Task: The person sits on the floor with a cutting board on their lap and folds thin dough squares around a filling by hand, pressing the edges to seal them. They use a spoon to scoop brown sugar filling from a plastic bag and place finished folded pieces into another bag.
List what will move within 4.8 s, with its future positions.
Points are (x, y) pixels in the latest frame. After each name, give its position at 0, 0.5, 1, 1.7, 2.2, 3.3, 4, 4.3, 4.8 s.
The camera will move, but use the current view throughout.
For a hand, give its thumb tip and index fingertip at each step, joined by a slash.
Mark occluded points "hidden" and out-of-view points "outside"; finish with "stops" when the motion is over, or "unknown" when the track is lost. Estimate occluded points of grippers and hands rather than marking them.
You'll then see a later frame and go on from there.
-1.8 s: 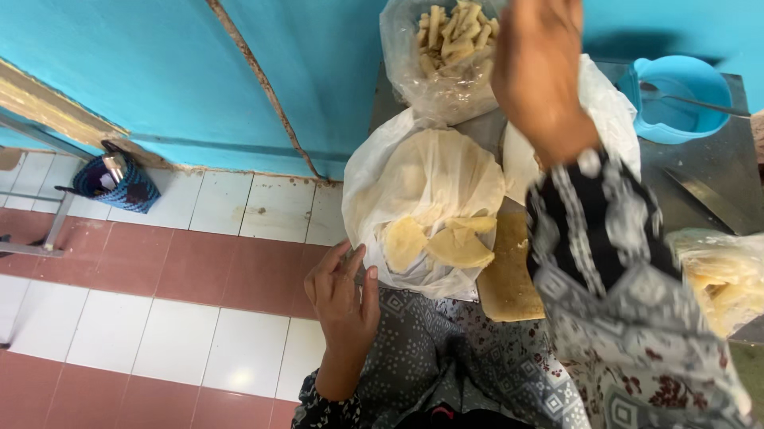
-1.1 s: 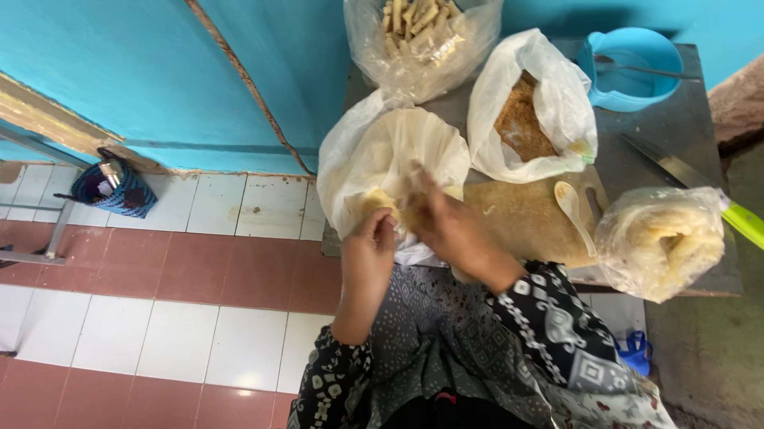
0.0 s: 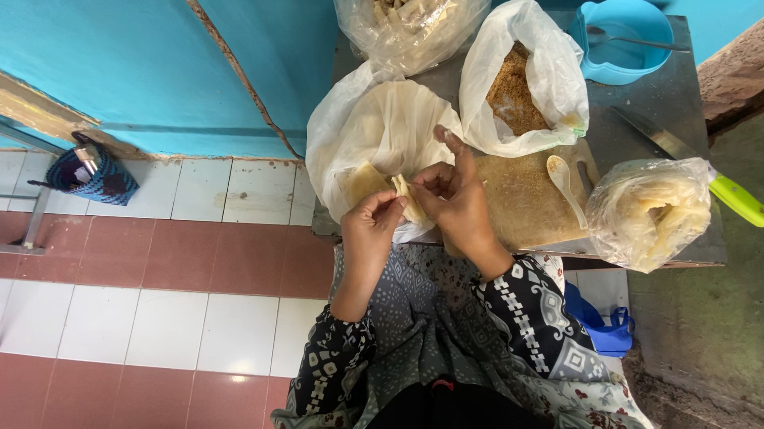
white plastic spoon: (563, 185) (563, 185) (563, 185) (563, 185) (563, 185) (563, 185) (534, 184) (552, 127) (508, 99)
thin dough wrapper: (405, 194) (397, 188) (412, 196) (566, 212) (500, 206) (500, 205) (486, 217) stops
stack of cut dough wrappers: (408, 205) (400, 199) (399, 196) (388, 189) stops
left hand: (402, 202)/(400, 194) (408, 200)/(403, 190) (398, 192)/(407, 194) (369, 189)/(355, 169) (465, 211)/(454, 200) (466, 202)/(460, 191) (454, 209)/(452, 196) (465, 206)/(464, 194) (462, 212)/(460, 190)
right hand: (413, 191)/(441, 131) (415, 190)/(434, 138) (415, 193)/(439, 140) (541, 196)/(581, 166) (515, 229)/(515, 189) (587, 212)/(620, 190) (550, 201)/(588, 160) (581, 143)/(624, 109) (533, 91)/(554, 67)

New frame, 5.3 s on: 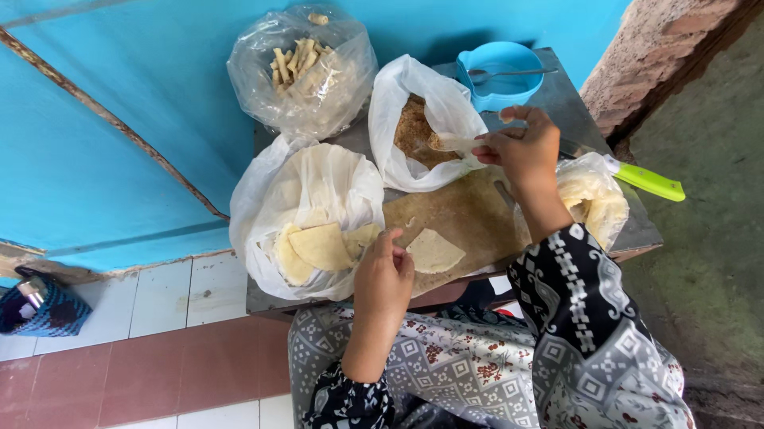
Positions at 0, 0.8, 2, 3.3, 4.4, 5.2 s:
white plastic spoon: (454, 144) (442, 246) (479, 197) stops
left hand: (407, 254)/(399, 231) (417, 259)/(403, 227) (427, 262)/(427, 253) (432, 263)/(428, 251) (436, 273)/(434, 254) (426, 263)/(424, 251)
right hand: (490, 136)/(503, 115) (482, 293)/(471, 265) (468, 245)/(480, 194) (457, 246)/(460, 197) (448, 254)/(465, 207) (439, 258)/(451, 243)

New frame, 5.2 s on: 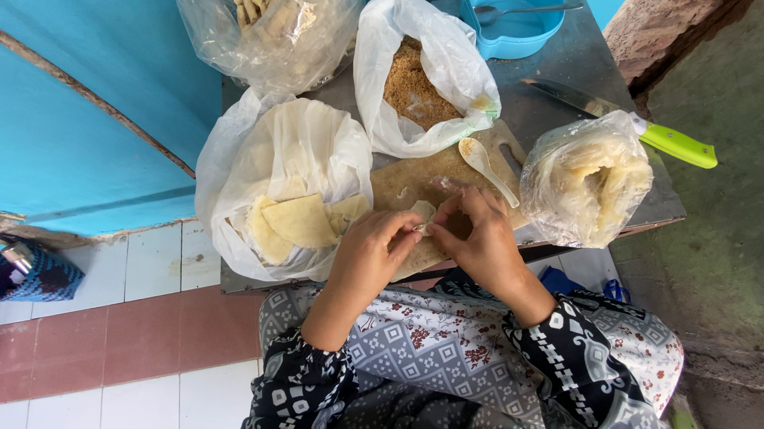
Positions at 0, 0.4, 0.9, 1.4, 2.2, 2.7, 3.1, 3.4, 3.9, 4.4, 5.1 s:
thin dough wrapper: (423, 217) (421, 215) (422, 216) (423, 215) (430, 229) (423, 225) (427, 225) (430, 214) (416, 195) hidden hidden
stack of cut dough wrappers: (300, 220) (300, 220) (300, 220) (300, 220) (300, 220) (300, 220) (300, 220) (300, 220) (300, 220) (300, 220) (320, 221)
left hand: (418, 236)/(417, 222) (416, 225)/(412, 221) (419, 244)/(416, 230) (419, 221)/(406, 220) (420, 240)/(414, 234) (406, 250)/(414, 224) (418, 251)/(414, 218) (417, 240)/(416, 203) (228, 183)/(191, 150) (148, 207)/(129, 190) (322, 192)/(321, 190)
right hand: (433, 229)/(447, 213) (431, 225)/(439, 204) (437, 237)/(434, 204) (433, 220)/(423, 179) (432, 244)/(432, 201) (434, 234)/(432, 200) (437, 235)/(434, 199) (440, 227)/(440, 183) (423, 190)/(417, 139) outside (350, 196)/(363, 131)

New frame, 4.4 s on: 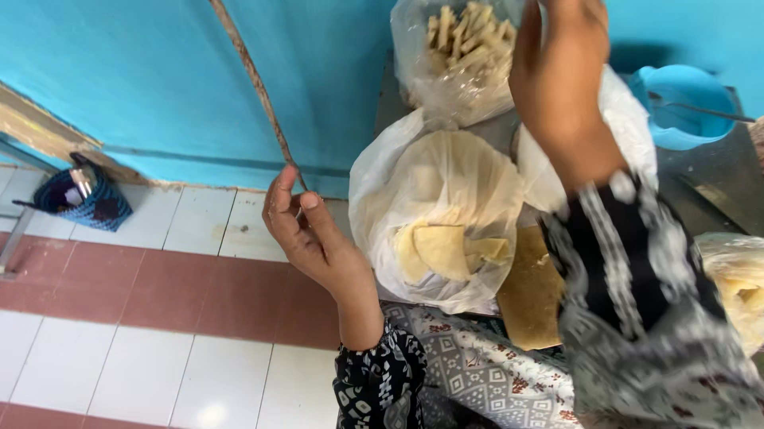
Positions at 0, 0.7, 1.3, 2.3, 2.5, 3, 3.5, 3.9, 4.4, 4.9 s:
white plastic spoon: (637, 254) (637, 254) (637, 254) (637, 254) (637, 254) (637, 254) (616, 248) (619, 235) (564, 159) (599, 217)
thin dough wrapper: hidden (443, 239) (604, 221) (518, 270) (512, 271) (519, 272) (524, 274) (524, 277) stops
stack of cut dough wrappers: (439, 250) (445, 252) (428, 236) (421, 243) stops
left hand: (306, 195)/(289, 172) (442, 221)/(434, 216) (403, 221)/(399, 206) (497, 259)/(495, 236) (486, 266)/(472, 257) (492, 270)/(477, 271) (500, 267)/(493, 259) (494, 269)/(491, 259) (498, 278)/(495, 263) (497, 278)/(494, 261)
right hand: (526, 53)/(542, 12) (462, 230)/(493, 173) (581, 241)/(637, 198) (740, 326)/(730, 300) (593, 307)/(576, 275) (567, 287)/(548, 244) (613, 270)/(663, 233) (651, 250)/(701, 224) (584, 163)/(617, 122) (639, 237)/(682, 210)

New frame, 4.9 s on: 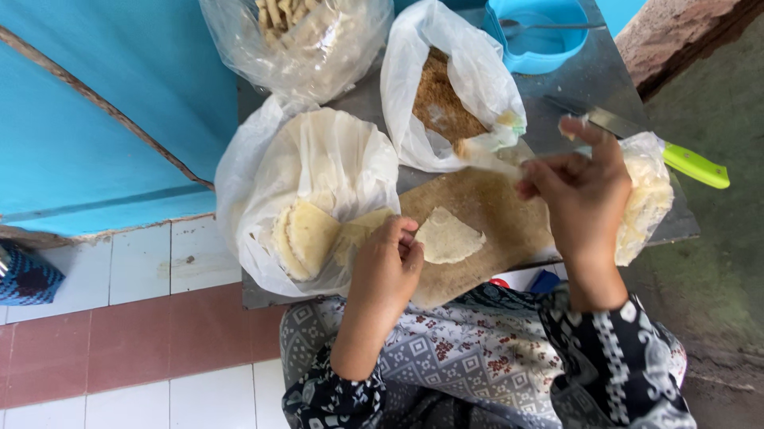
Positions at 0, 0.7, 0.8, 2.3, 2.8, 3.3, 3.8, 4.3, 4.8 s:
white plastic spoon: (483, 158) (453, 242) (449, 241) (522, 193) stops
thin dough wrapper: (448, 237) (458, 234) (459, 234) (442, 234) (442, 231) stops
left hand: (420, 244)/(413, 228) (433, 242)/(428, 224) (436, 243)/(429, 223) (434, 246)/(432, 211) (439, 249)/(439, 239) (440, 260)/(435, 243) (432, 234)/(423, 222) (431, 244)/(419, 236) (431, 226)/(426, 221)
right hand: (533, 166)/(564, 129) (486, 312)/(461, 284) (484, 323)/(451, 295) (454, 235)/(472, 177) (459, 251)/(462, 196) (458, 239)/(476, 196) (445, 236)/(461, 184) (444, 237)/(450, 180) (443, 231)/(448, 184)

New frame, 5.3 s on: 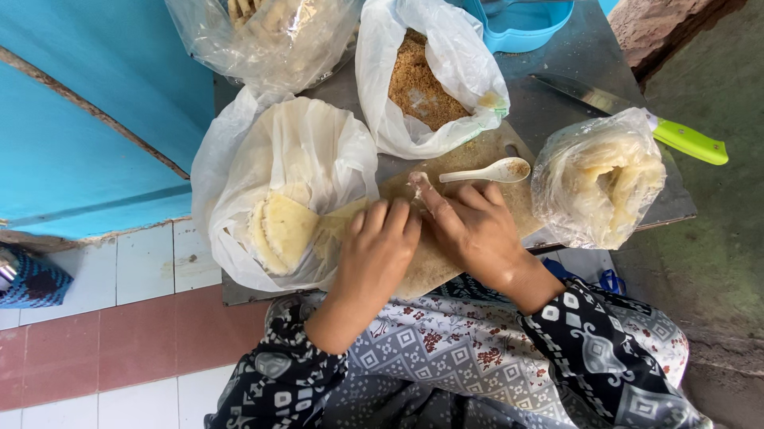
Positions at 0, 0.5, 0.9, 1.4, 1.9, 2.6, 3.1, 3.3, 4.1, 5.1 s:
white plastic spoon: (493, 172) (493, 172) (493, 172) (493, 172) (493, 172) (493, 172) (493, 172) (493, 172) (493, 172) (460, 160)
thin dough wrapper: (421, 211) (416, 208) (419, 200) (416, 192) hidden hidden hidden hidden hidden hidden
thin dough wrapper: hidden hidden hidden hidden (348, 213) (407, 224) (453, 243) (433, 232) (430, 243) (433, 235)
left hand: (405, 233)/(407, 213) (386, 219)/(387, 174) (355, 207)/(337, 166) (302, 220)/(260, 193) (289, 241)/(258, 227) (393, 214)/(380, 175) (434, 238)/(434, 235) (412, 226)/(411, 224) (411, 240)/(398, 237) (414, 235)/(403, 230)
right hand: (428, 219)/(423, 176) (432, 220)/(421, 172) (436, 211)/(427, 160) (432, 182)/(411, 135) unknown

